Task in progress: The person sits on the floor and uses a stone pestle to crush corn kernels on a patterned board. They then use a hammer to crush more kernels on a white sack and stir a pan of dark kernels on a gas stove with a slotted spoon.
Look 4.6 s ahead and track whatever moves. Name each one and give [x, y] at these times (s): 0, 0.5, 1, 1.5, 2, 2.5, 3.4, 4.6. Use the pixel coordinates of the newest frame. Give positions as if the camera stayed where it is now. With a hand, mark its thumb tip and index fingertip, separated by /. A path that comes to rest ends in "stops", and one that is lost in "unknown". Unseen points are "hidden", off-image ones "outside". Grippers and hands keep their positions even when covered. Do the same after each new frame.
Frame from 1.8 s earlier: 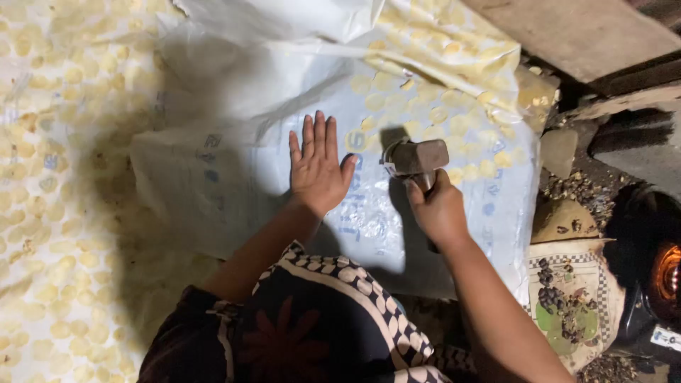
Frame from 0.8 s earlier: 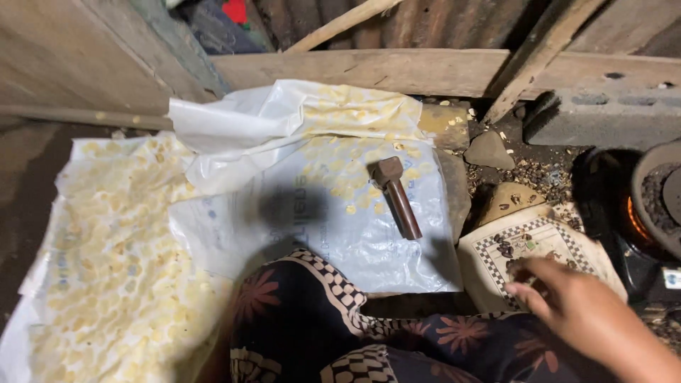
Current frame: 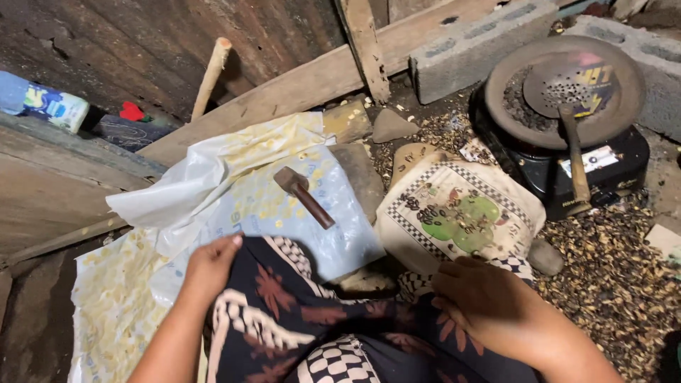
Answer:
round grey stone pestle: [545, 256] [545, 256] hidden hidden hidden hidden [535, 249] [468, 198]
left hand: [239, 241]/[243, 237] [229, 223]/[242, 220] [225, 267]/[243, 272] [224, 264]/[240, 261] [257, 256]/[272, 260] [300, 253]/[298, 260] [445, 215]/[444, 210] [444, 212]/[445, 201]
right hand: [443, 303]/[435, 287] [453, 325]/[458, 328] [508, 285]/[553, 318] [516, 237]/[551, 246] [495, 297]/[472, 302] [487, 266]/[487, 265] [527, 266]/[536, 240] [470, 213]/[482, 192]

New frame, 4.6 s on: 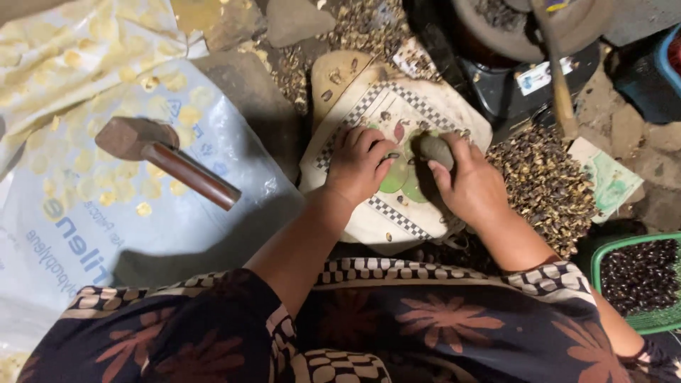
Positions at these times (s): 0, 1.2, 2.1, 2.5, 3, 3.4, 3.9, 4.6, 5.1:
round grey stone pestle: [435, 152] [417, 174] [410, 153] [408, 158] [402, 138] [405, 145] [398, 135] [379, 141] [387, 145]
left hand: [390, 160]/[392, 146] [382, 158]/[388, 148] [380, 161]/[378, 153] [388, 155]/[386, 146] [371, 155]/[373, 143] [379, 153]/[378, 145] [371, 156]/[371, 141] [362, 156]/[364, 139] [369, 150]/[365, 142]
right hand: [433, 167]/[445, 135] [412, 192]/[416, 161] [408, 172]/[415, 146] [410, 176]/[413, 147] [403, 156]/[408, 124] [405, 161]/[412, 138] [400, 152]/[407, 119] [382, 157]/[384, 126] [387, 166]/[393, 141]

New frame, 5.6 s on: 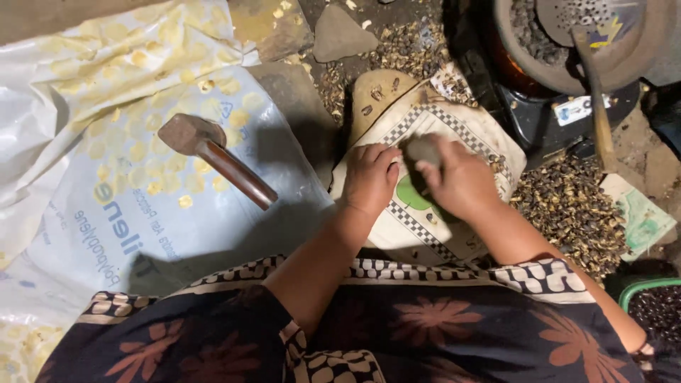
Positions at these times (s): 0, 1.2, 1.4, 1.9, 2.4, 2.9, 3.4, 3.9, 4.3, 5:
round grey stone pestle: [422, 151] [416, 144] [411, 151] [407, 139] [399, 138] [393, 137] [407, 128] [414, 125] stops
left hand: [397, 166]/[400, 151] [388, 158]/[385, 155] [390, 155]/[390, 153] [380, 154]/[379, 149] [368, 145]/[376, 133] [371, 149]/[371, 145] [379, 154]/[384, 153] [371, 143]/[366, 138] [380, 161]/[376, 153] [414, 171]/[419, 167]
right hand: [420, 169]/[427, 139] [412, 165]/[424, 145] [411, 173]/[416, 148] [408, 155]/[417, 129] [401, 158]/[408, 131] [392, 159]/[401, 135] [414, 154]/[405, 125] [390, 163]/[383, 154] [435, 162]/[437, 156] [426, 181]/[426, 175]

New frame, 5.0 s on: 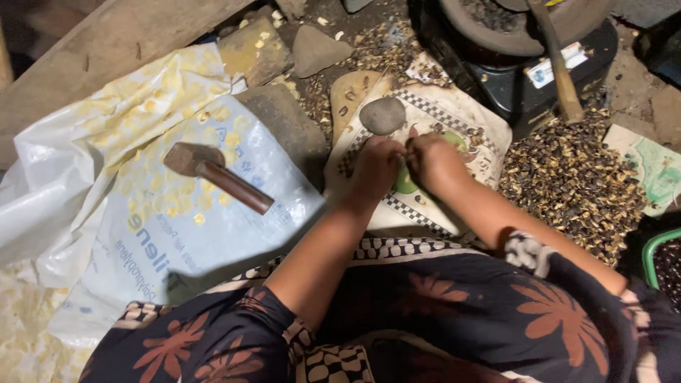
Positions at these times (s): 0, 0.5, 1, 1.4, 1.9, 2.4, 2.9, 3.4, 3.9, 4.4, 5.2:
slotted metal spoon with wooden handle: [548, 30] [548, 30] [548, 30] [533, 8] outside outside [504, 20] [603, 1] [555, 1] [546, 7] hidden
handful of pale yellow kernels: hidden hidden [395, 165] [418, 170] [414, 168] [415, 177] [419, 174] [425, 169] [427, 177] [436, 179] hidden
left hand: [398, 156]/[402, 152] [402, 140]/[398, 145] [410, 141]/[412, 141] [434, 149]/[431, 151] [424, 145]/[435, 150] [422, 159]/[432, 160] [424, 160]/[425, 162] [432, 148]/[438, 158] [432, 157]/[449, 150] [443, 160]/[442, 166] [92, 260]/[98, 249]
right hand: [408, 163]/[408, 157] [419, 179]/[414, 172] [427, 164]/[426, 155] [550, 68]/[563, 60] [624, 68]/[630, 38] [602, 64]/[610, 35] [553, 64]/[540, 80] [608, 57]/[627, 23] [578, 80]/[587, 58] [575, 55]/[580, 42] [238, 177]/[245, 151]

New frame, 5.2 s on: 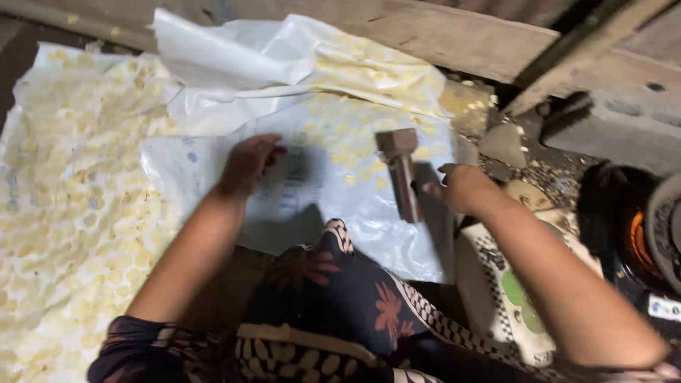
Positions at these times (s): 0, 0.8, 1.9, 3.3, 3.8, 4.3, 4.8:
metal hammer with brown handle: [401, 169] [377, 142] [346, 165] [320, 157] [320, 160] [325, 119] [309, 133]
left hand: [273, 140]/[278, 135] [329, 175]/[326, 167] [311, 164]/[307, 161] [284, 165]/[282, 163] [283, 166]/[287, 157] [293, 153]/[284, 134] [278, 176]/[275, 170]
right hand: [430, 186]/[441, 172] [364, 150]/[382, 155] [343, 176]/[357, 168] [320, 171]/[337, 161] [321, 173]/[336, 164] [317, 131]/[332, 142] [308, 149]/[324, 137]

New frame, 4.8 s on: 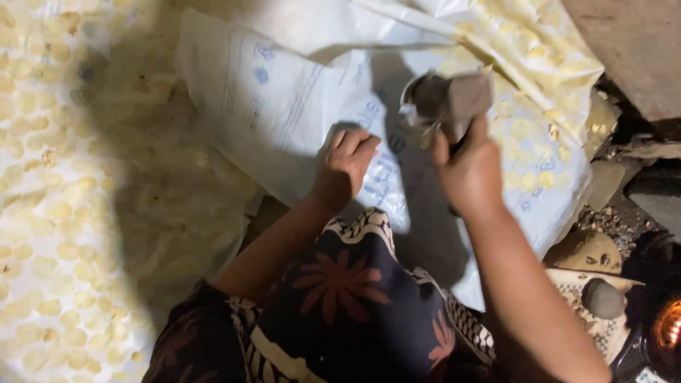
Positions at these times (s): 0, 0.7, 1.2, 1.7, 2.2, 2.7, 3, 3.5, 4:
metal hammer with brown handle: [454, 119] [428, 168] [463, 146] [523, 151] [409, 157] [422, 152] [502, 125] [421, 114] [449, 222]
left hand: [377, 150]/[377, 142] [390, 139]/[392, 126] [369, 141]/[371, 136] [388, 152]/[384, 147] [345, 153]/[350, 149] [366, 148]/[371, 136] [385, 143]/[381, 106] [349, 125]/[361, 104] [344, 136]/[355, 109]
right hand: [437, 135]/[463, 128] [420, 185]/[444, 182] [440, 160]/[465, 159] [489, 163]/[512, 149] [398, 176]/[422, 163] [411, 170]/[430, 165] [460, 149]/[474, 134] [415, 134]/[433, 126] [440, 239]/[458, 238]

